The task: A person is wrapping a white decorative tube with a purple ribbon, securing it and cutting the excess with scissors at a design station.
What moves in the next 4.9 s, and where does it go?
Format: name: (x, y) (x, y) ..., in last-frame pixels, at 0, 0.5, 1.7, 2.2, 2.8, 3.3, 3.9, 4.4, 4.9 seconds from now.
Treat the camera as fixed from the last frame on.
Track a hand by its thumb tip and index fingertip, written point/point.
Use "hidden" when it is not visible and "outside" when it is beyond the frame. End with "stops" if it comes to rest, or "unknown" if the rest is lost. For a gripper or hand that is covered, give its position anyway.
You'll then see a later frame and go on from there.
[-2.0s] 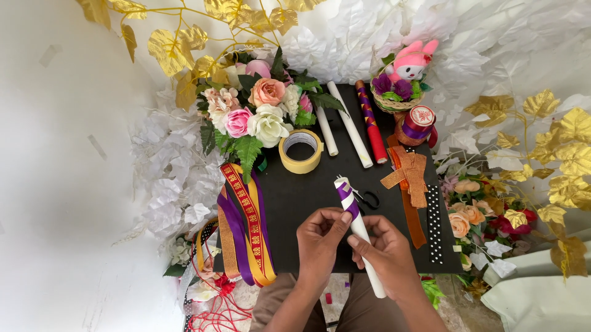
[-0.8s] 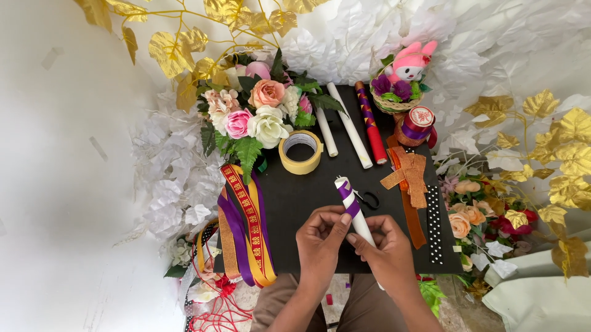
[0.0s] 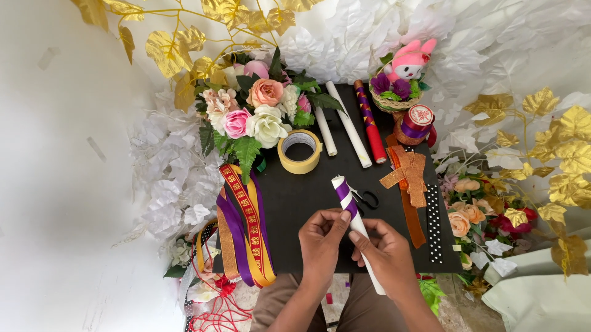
white tube with purple spiral stripes: (360, 233) (358, 230) (359, 225) stops

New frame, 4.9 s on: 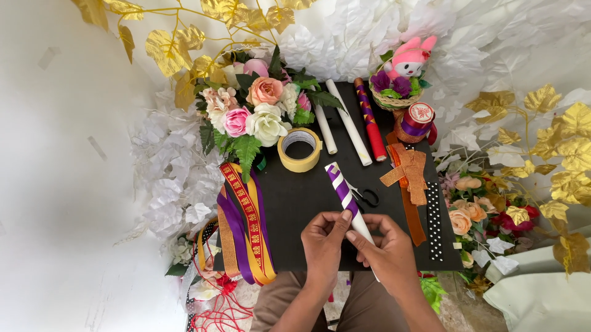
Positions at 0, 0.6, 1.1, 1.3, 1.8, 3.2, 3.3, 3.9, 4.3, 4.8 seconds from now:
white tube with purple spiral stripes: (356, 219) (355, 216) (358, 214) (358, 215) (359, 214) (358, 205) (354, 201) (356, 198) (354, 198) (349, 196)
purple satin ribbon: (347, 199) (348, 199) (351, 198) (350, 198) (353, 198) (353, 194) (351, 192) (352, 189) (349, 188) (346, 187)
left hand: (348, 213)/(348, 222) (350, 214)/(351, 221) (354, 215)/(352, 222) (354, 216)/(353, 224) (356, 216)/(355, 223) (353, 209)/(354, 213) (352, 206)/(352, 211) (351, 205)/(350, 209) stops
right hand: (350, 232)/(355, 224) (356, 228)/(354, 221) (361, 226)/(354, 222) (356, 228)/(357, 221) (362, 225)/(356, 219) (361, 217)/(354, 219) (357, 215)/(352, 218) (350, 211)/(355, 210) (351, 213)/(359, 209) (353, 212)/(346, 212)

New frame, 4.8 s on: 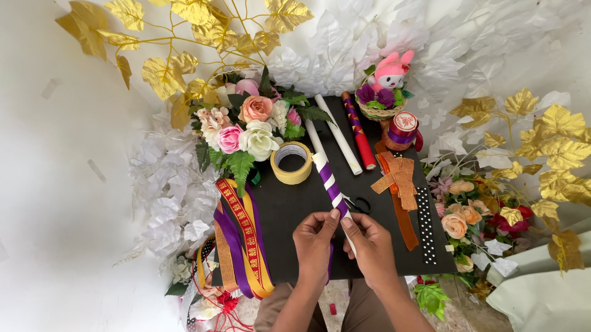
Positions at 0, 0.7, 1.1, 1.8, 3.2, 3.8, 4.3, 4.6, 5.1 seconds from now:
white tube with purple spiral stripes: (340, 205) (343, 205) (344, 206) (343, 205) (342, 205) (341, 200) (343, 197) (340, 199) (329, 210)
purple satin ribbon: (336, 196) (340, 199) (341, 200) (341, 199) (340, 202) (340, 199) (343, 198) (340, 199) (334, 212)
left hand: (337, 212)/(338, 220) (340, 214)/(342, 224) (340, 215)/(342, 223) (343, 217)/(345, 223) (345, 219)/(343, 225) (340, 216)/(339, 223) (343, 220)/(342, 229) (347, 223)/(343, 234) (317, 226)/(314, 238)
right hand: (344, 220)/(339, 220) (347, 221)/(341, 219) (344, 222)/(344, 217) (347, 220)/(343, 220) (355, 217)/(347, 229) (350, 227)/(346, 223) (359, 221)/(350, 231) (353, 221)/(353, 234) (349, 222)/(348, 230)

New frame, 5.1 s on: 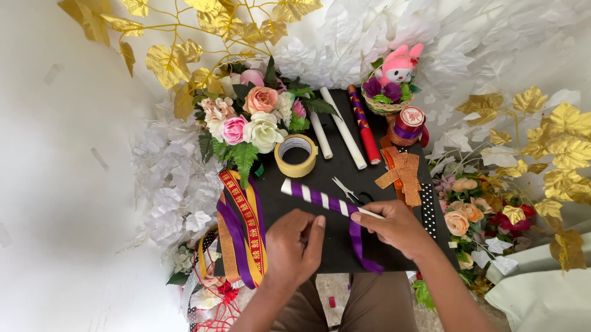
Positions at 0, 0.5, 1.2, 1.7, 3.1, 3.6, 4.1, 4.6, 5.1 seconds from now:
white tube with purple spiral stripes: (332, 204) (322, 227) (320, 223) (324, 228) (328, 235) (329, 233) (326, 236) (328, 238) (332, 238)
purple satin ribbon: (338, 206) (354, 243) (330, 216) (327, 222) (330, 230) stops
left hand: (322, 218)/(319, 231) (339, 217)/(336, 234) (320, 204)/(327, 228) (325, 203)/(337, 229) (328, 204)/(343, 229) (330, 209)/(344, 224) (324, 207)/(341, 226) (324, 205)/(340, 228) (323, 206)/(349, 226)
right hand: (352, 216)/(352, 223) (346, 234)/(346, 231) (339, 217)/(342, 223) (340, 212)/(345, 218) (338, 210)/(335, 213) (336, 210)/(337, 215) (341, 205)/(345, 209) (340, 206)/(339, 207) (339, 207)/(336, 214)

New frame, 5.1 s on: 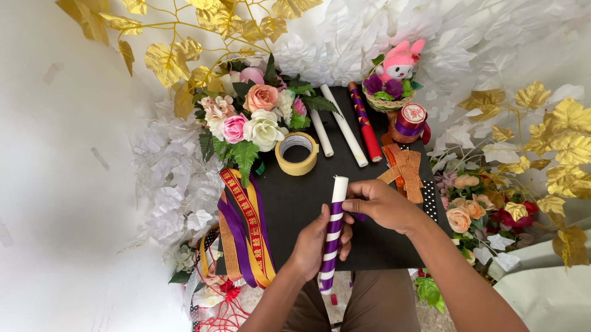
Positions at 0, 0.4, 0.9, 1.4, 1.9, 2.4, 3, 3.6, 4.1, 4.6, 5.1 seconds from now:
purple satin ribbon: (333, 231) (330, 231) (332, 230) (334, 234) (335, 235) (332, 232) (335, 229) (348, 202) (343, 203) (335, 233) (336, 236)
left hand: (325, 203)/(350, 223) (326, 204)/(344, 225) (324, 201)/(346, 222) (327, 202)/(346, 226) (330, 207)/(344, 233) (328, 204)/(349, 221) (331, 207)/(353, 219) (339, 211)/(354, 220) (330, 208)/(350, 217) (334, 207)/(353, 222) (334, 206)/(355, 224)
right hand: (340, 205)/(338, 211) (339, 204)/(336, 206) (344, 200)/(340, 187) (344, 201)/(340, 191) (344, 202)/(334, 199) (340, 200)/(339, 204) (341, 200)/(346, 207) (340, 198)/(347, 205) (347, 201)/(349, 205) stops

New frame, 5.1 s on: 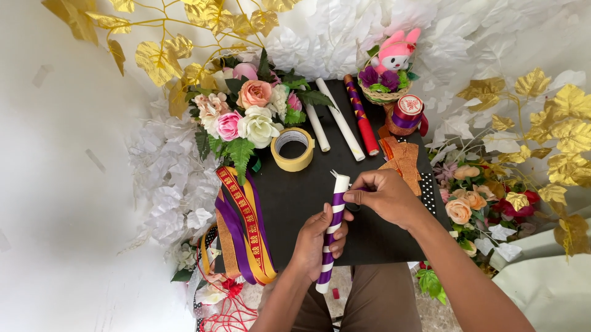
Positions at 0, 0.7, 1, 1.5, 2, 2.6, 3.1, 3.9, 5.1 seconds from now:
white tube with purple spiral stripes: (331, 233) (337, 239) (332, 235) (331, 236) (332, 240) (336, 243) (330, 240) (334, 246) (342, 240)
purple satin ribbon: (331, 231) (337, 238) (333, 234) (331, 233) (332, 238) (336, 242) (330, 237) (334, 244) (342, 240)
left hand: (329, 201)/(350, 219) (324, 203)/(359, 222) (331, 201)/(351, 221) (326, 200)/(348, 221) (326, 199)/(350, 221) (329, 202)/(356, 223) (327, 200)/(346, 223) (328, 203)/(345, 231) (333, 206)/(362, 222)
right hand: (343, 197)/(348, 199) (344, 201)/(344, 204) (337, 201)/(340, 207) (346, 197)/(345, 198) (344, 198)/(346, 197) (345, 200)/(340, 200) (345, 196)/(346, 194) (348, 196)/(347, 193) (349, 190)/(356, 187)

